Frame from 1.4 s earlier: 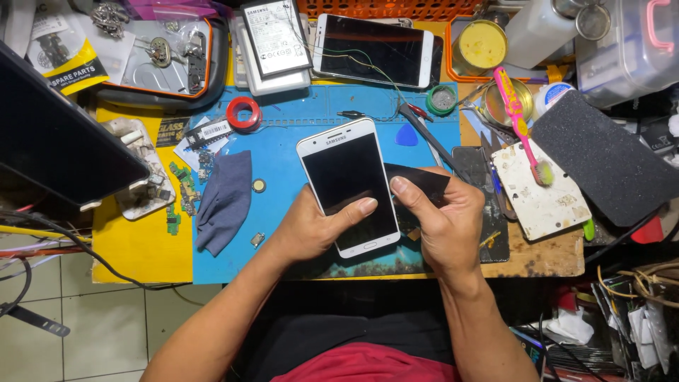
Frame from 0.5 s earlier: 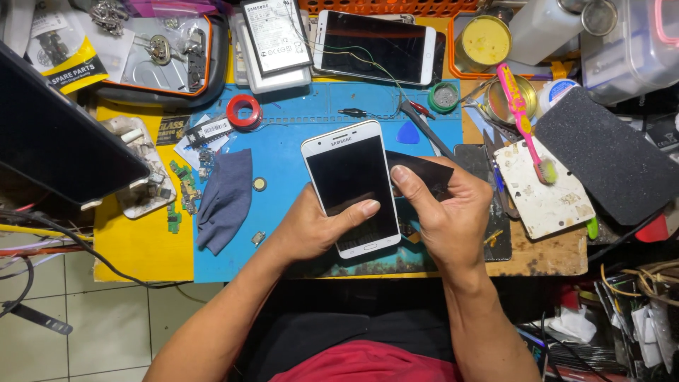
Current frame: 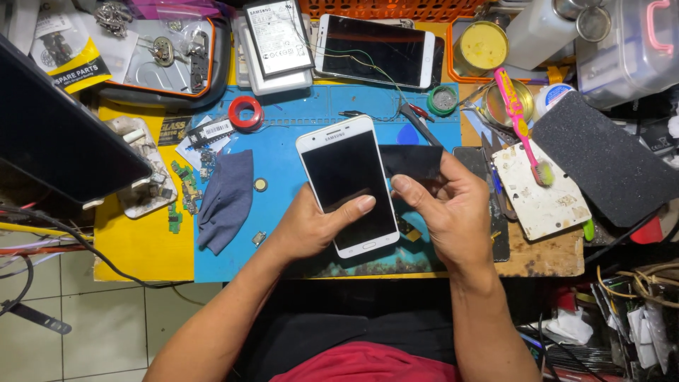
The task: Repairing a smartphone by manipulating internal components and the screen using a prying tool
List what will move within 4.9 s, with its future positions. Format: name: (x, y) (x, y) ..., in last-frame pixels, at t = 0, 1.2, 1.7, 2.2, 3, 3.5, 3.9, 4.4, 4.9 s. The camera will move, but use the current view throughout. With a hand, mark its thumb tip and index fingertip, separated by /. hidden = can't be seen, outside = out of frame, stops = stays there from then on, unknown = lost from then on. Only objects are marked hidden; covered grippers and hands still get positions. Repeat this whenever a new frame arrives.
white Samsung smartphone: (348, 187) (344, 185) (350, 199) (355, 203) (358, 205) (358, 203) (349, 194) stops
black plastic prying sheet: (412, 164) (404, 154) (414, 178) (424, 186) (426, 182) (427, 177) (411, 161) (416, 167) (417, 170)
thin black strip with gold tip: (408, 230) (411, 204) (405, 222) hidden hidden hidden hidden (413, 210) (405, 217)
left hand: (374, 198)/(380, 186) (362, 183)/(363, 189) (360, 196)/(360, 203) (374, 194)/(369, 216) (377, 198)/(367, 221) (372, 198)/(364, 218) (364, 185)/(358, 211) (367, 189)/(356, 216) (364, 191)/(356, 215)
right hand: (392, 174)/(398, 160) (386, 221)/(393, 207) (427, 223)/(446, 183) (406, 180)/(414, 176) (406, 174)/(415, 171) (409, 172)/(416, 169) (406, 215)/(414, 189) (404, 209)/(408, 202) (414, 220)/(418, 207)

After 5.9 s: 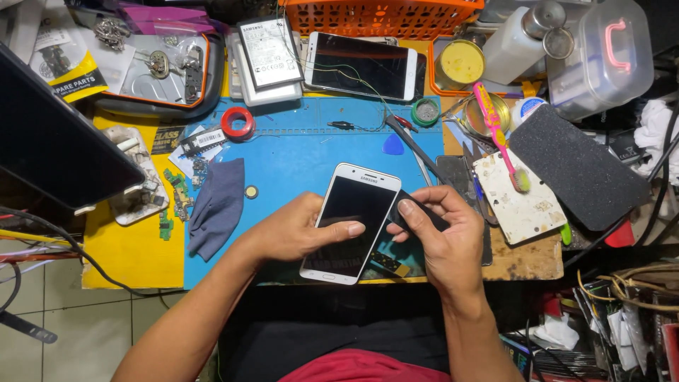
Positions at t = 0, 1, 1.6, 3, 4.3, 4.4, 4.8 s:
white Samsung smartphone: (350, 224) (350, 224) (347, 218) (349, 227) (322, 196) stops
black plastic prying sheet: (421, 215) (420, 212) (408, 231) (402, 190) outside outside (545, 114)
thin black strip with gold tip: (389, 264) (387, 266) (391, 254) (418, 206) (385, 174) stops
left hand: (364, 226)/(347, 241) (362, 228)/(345, 244) (356, 221)/(342, 237) (354, 230)/(358, 199) (329, 200)/(329, 178) (330, 199)/(330, 178) (325, 199)/(323, 174)
right hand: (405, 203)/(410, 200) (405, 199)/(410, 195) (382, 226)/(388, 216) (402, 243)/(407, 209) outside outside (521, 114)/(537, 99)

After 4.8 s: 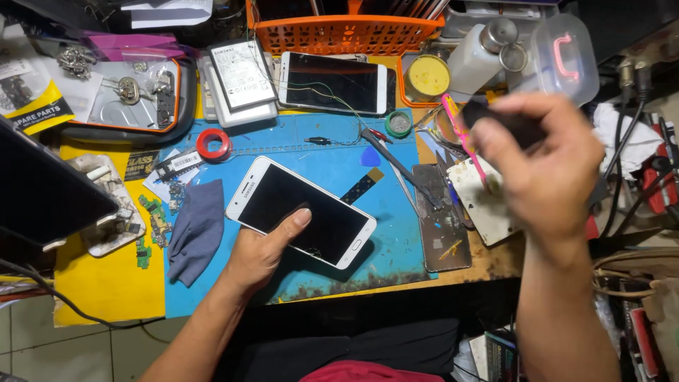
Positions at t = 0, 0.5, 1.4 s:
black plastic prying sheet: (504, 124) (399, 220) (393, 222)
right hand: (483, 125)/(496, 110) (380, 213)/(383, 204) (378, 214)/(372, 210)

